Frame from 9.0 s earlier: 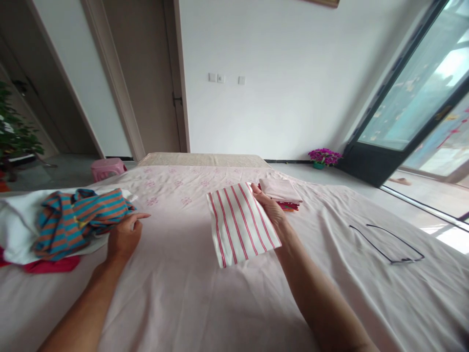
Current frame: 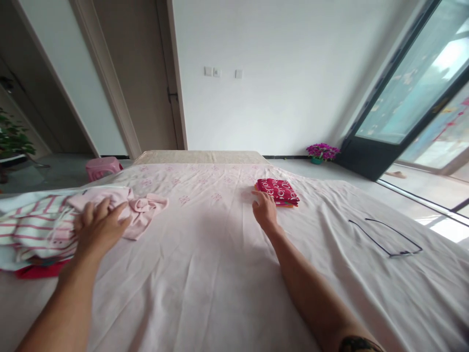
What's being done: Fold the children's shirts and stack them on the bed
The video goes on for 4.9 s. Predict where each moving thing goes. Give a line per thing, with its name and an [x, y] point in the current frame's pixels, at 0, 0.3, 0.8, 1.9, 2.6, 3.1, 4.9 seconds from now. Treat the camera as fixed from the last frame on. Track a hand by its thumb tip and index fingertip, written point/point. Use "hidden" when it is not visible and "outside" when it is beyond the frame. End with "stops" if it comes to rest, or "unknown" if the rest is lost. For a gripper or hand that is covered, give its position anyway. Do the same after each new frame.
red shirt with white lettering: [278, 190] [278, 190] [278, 188] [202, 236] [218, 225] [198, 245] [191, 237]
left hand: [132, 219]/[127, 209] [132, 216]/[131, 207] [161, 226]/[169, 222] [160, 227]/[169, 224] [199, 236]/[199, 232] [173, 218]/[179, 218] unknown
right hand: [257, 203]/[252, 193] [271, 202]/[269, 191] [266, 196]/[270, 193] [215, 246]/[207, 237] [242, 208]/[238, 202] [222, 225]/[216, 225] [245, 211]/[240, 204]

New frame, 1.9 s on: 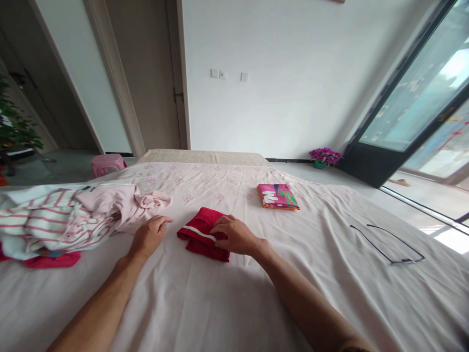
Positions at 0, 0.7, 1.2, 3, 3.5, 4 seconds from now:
red shirt with white lettering: [206, 234] [221, 224] [202, 242] [194, 235] [194, 230] hidden
left hand: [163, 224]/[172, 221] [202, 234]/[202, 230] [178, 215]/[183, 216] unknown
right hand: [218, 245]/[210, 236] [245, 209]/[241, 203] [225, 225]/[219, 224] [248, 212]/[243, 204] [240, 215]/[234, 208] [264, 207]/[259, 197]

